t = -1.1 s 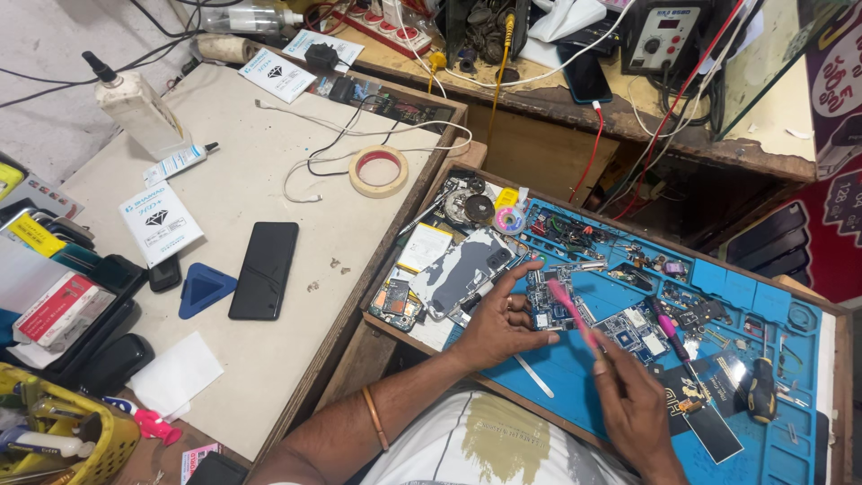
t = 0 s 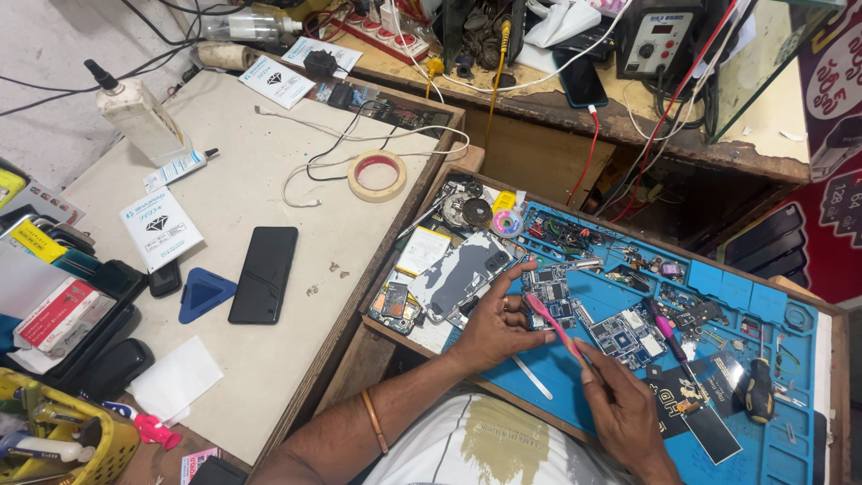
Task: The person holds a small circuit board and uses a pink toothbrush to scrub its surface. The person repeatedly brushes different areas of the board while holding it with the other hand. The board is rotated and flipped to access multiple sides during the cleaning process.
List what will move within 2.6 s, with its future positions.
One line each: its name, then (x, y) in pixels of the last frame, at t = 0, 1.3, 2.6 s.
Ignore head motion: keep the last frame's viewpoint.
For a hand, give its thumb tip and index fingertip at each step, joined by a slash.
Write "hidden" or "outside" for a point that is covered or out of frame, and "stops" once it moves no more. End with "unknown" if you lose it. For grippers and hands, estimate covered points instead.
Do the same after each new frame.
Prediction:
pink toothbrush: (558, 330) (569, 327) (575, 315)
right hand: (585, 376)/(581, 342) (594, 370)/(593, 337) (600, 360)/(602, 327)

